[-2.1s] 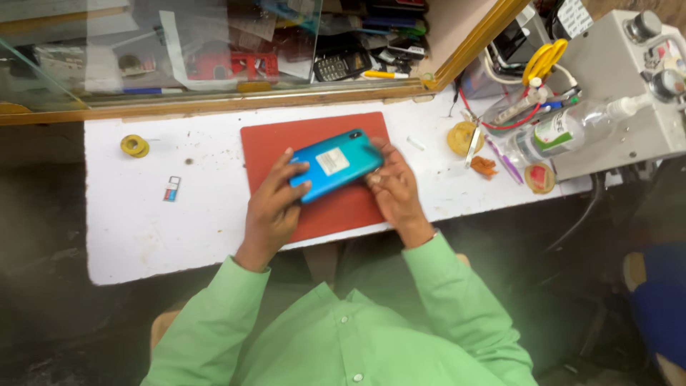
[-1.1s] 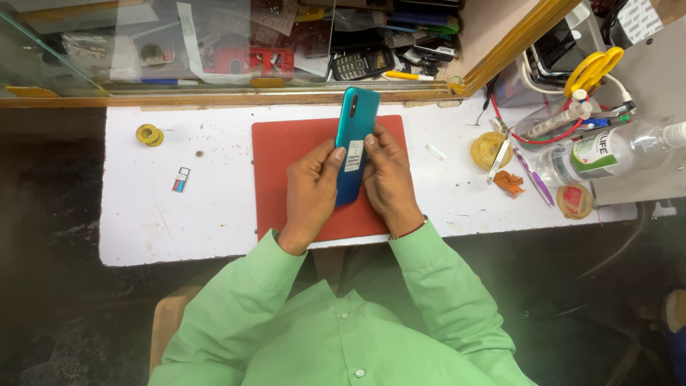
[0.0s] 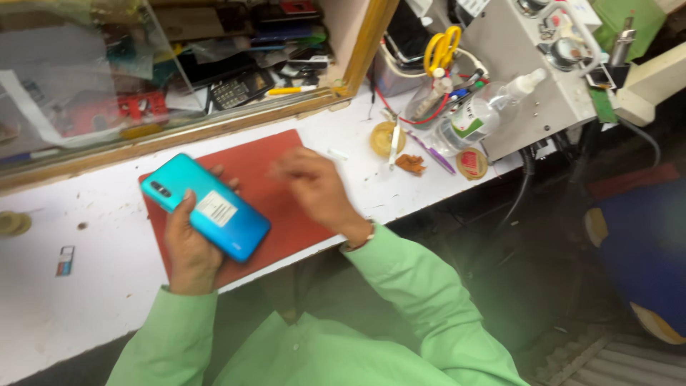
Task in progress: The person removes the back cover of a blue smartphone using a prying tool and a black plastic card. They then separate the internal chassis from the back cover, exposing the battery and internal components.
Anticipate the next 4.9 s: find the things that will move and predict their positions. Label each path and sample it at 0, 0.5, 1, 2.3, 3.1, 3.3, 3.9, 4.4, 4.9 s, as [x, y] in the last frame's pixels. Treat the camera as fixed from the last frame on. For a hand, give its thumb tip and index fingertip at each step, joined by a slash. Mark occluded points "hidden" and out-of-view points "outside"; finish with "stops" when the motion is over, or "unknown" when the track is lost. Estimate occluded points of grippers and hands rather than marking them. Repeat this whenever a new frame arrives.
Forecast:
blue smartphone: [206, 207] [200, 209] [202, 210] [200, 208] [239, 196] stops
black plastic card with yellow 6D print: hidden hidden hidden hidden [392, 144] [339, 189] [328, 172] [335, 124] [266, 171]
left hand: [191, 193]/[200, 167] [180, 194]/[196, 170] [173, 196]/[197, 172] [137, 203]/[185, 173] [193, 175]/[178, 171] [191, 175]/[180, 169] [193, 168]/[187, 168] [203, 162]/[189, 175] [209, 161]/[189, 179]
right hand: [297, 181]/[288, 171] [430, 60]/[431, 55] [403, 138]/[397, 158] unknown

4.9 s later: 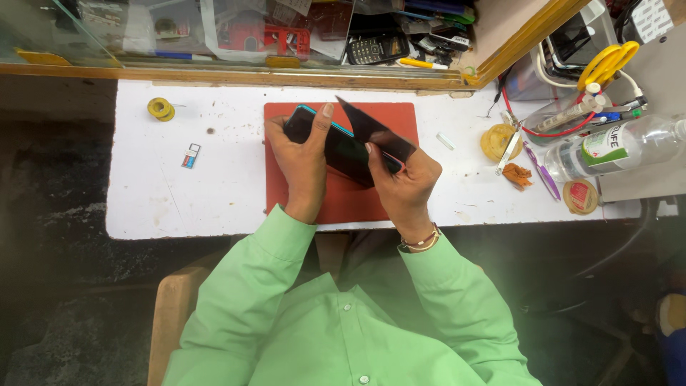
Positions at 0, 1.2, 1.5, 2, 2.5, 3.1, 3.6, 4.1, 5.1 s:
blue smartphone: [337, 147] [330, 153] [331, 159] [328, 160] [321, 163] [346, 149] [357, 141] [360, 139] [353, 143]
black plastic card with yellow 6D print: [377, 134] [324, 211] [346, 219] [387, 207] [387, 225] [401, 200] [418, 205] [397, 188] [406, 199]
left hand: [326, 109]/[299, 120] [314, 120]/[289, 135] [310, 124]/[287, 137] [300, 128]/[281, 140] [293, 134]/[282, 144] [359, 148]/[361, 127] [370, 167]/[368, 132] [364, 170]/[393, 122] [376, 183]/[385, 126]
right hand: [370, 144]/[376, 136] [371, 177]/[368, 161] [387, 185]/[389, 173] [385, 177]/[393, 171] [381, 179]/[388, 174] [396, 155]/[412, 122] [401, 167]/[392, 159] [379, 166]/[374, 166] [380, 158]/[377, 173]

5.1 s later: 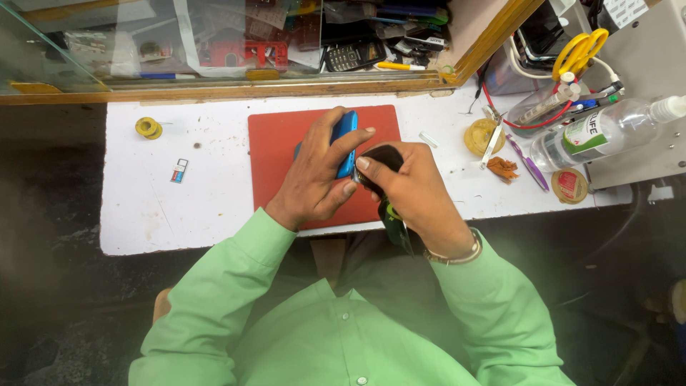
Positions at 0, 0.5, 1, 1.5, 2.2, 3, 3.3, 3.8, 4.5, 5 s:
blue smartphone: [334, 147] [337, 146] [308, 116] [299, 122] [298, 126] [297, 123] [295, 123] [304, 130] stops
black plastic card with yellow 6D print: [390, 198] [390, 199] [363, 199] [378, 182] [334, 145] [335, 145] [331, 147] [338, 139] [338, 162] [338, 170]
left hand: [359, 185]/[364, 128] [356, 176]/[368, 130] [305, 135]/[321, 90] [301, 148]/[314, 94] [275, 85]/[297, 75] [269, 77]/[296, 70] [266, 77]/[292, 71] [278, 89]/[304, 84] [282, 110]/[304, 100] [289, 112]/[310, 105]
right hand: [362, 160]/[361, 175] [367, 165]/[368, 172] [356, 159]/[353, 151] [370, 148]/[369, 132] [313, 138]/[315, 131] [313, 137]/[317, 131] [310, 139]/[312, 135] [313, 132]/[315, 128] [312, 147]/[316, 141] [317, 146]/[319, 142]

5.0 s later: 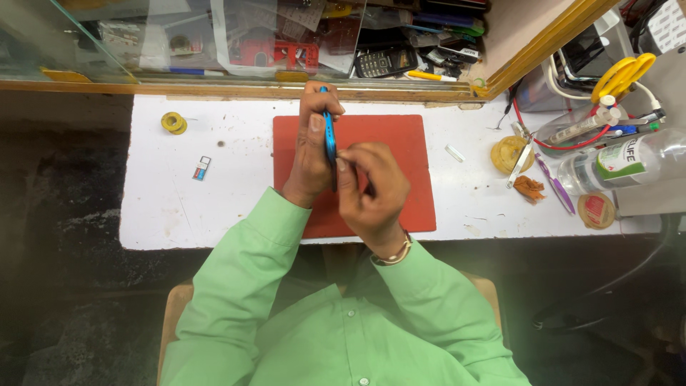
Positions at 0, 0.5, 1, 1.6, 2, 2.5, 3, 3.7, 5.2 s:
blue smartphone: [330, 137] [333, 137] [344, 144] [344, 144] [345, 144] [348, 144] [350, 143] [352, 145] [364, 156]
black plastic card with yellow 6D print: [363, 180] [369, 184] [388, 172] [389, 191] [391, 191] [402, 191] [406, 187] [406, 179] [407, 157]
left hand: [317, 118]/[338, 111] [323, 129]/[342, 121] [336, 143]/[353, 128] [333, 141]/[351, 127] [336, 142]/[352, 127] [339, 144]/[356, 128] [340, 142]/[357, 120] [386, 186]/[361, 113] [394, 177]/[358, 95]
right hand: [343, 155]/[347, 150] [348, 161]/[349, 155] [363, 169]/[364, 163] [364, 164]/[362, 166] [366, 161]/[365, 164] [366, 157]/[369, 168] [368, 155]/[373, 167] [374, 157]/[384, 174] [363, 121]/[367, 126]

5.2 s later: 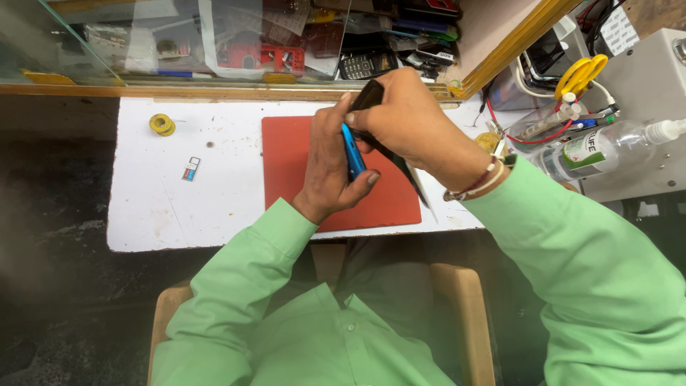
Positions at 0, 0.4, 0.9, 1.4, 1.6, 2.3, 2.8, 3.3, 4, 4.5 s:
blue smartphone: [352, 152] [358, 152] [329, 148] [310, 174] [310, 174] [311, 173] [311, 178] [328, 163] [338, 172] [313, 174]
black plastic card with yellow 6D print: [392, 152] [412, 159] [395, 185] [383, 225] [382, 229] [381, 219] [414, 176] [412, 150] [428, 122] [452, 134]
left hand: [381, 172]/[344, 94] [383, 184]/[358, 105] [358, 207]/[365, 149] [342, 230]/[330, 201] [340, 231]/[330, 203] [340, 227]/[334, 200] [344, 224]/[329, 160] [347, 178]/[312, 123] [358, 147]/[319, 126] [272, 106]/[298, 121]
right hand: [349, 119]/[354, 124] [368, 123]/[372, 129] [374, 177]/[375, 172] [351, 221]/[350, 215] [350, 227]/[348, 217] [354, 219]/[353, 215] [415, 148]/[412, 137] [408, 147]/[463, 103] [425, 121]/[455, 90] [435, 152]/[429, 151]

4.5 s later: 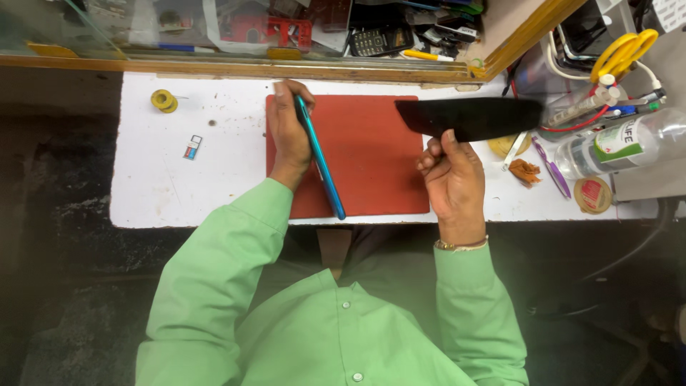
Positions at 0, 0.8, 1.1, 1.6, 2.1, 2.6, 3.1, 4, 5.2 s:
blue smartphone: [319, 157] [325, 167] [327, 170] [327, 170] [328, 171] [329, 172] [328, 173] [331, 174] [327, 170]
black plastic card with yellow 6D print: [469, 119] [403, 125] [405, 127] [401, 129] [404, 130] [406, 132] [402, 143] [385, 151] [402, 147]
left hand: [277, 83]/[305, 101] [288, 90]/[315, 114] [288, 94]/[314, 119] [289, 96]/[312, 121] [288, 98]/[313, 123] [288, 99]/[314, 123] [289, 101]/[312, 124] [285, 104]/[307, 125] [283, 99]/[305, 121]
right hand: [450, 138]/[444, 137] [340, 138]/[342, 129] [328, 134]/[347, 114] [325, 133]/[340, 115] [326, 134]/[343, 116] [327, 136]/[343, 119] [326, 139]/[335, 127] [321, 140]/[332, 143] [341, 173]/[348, 148]

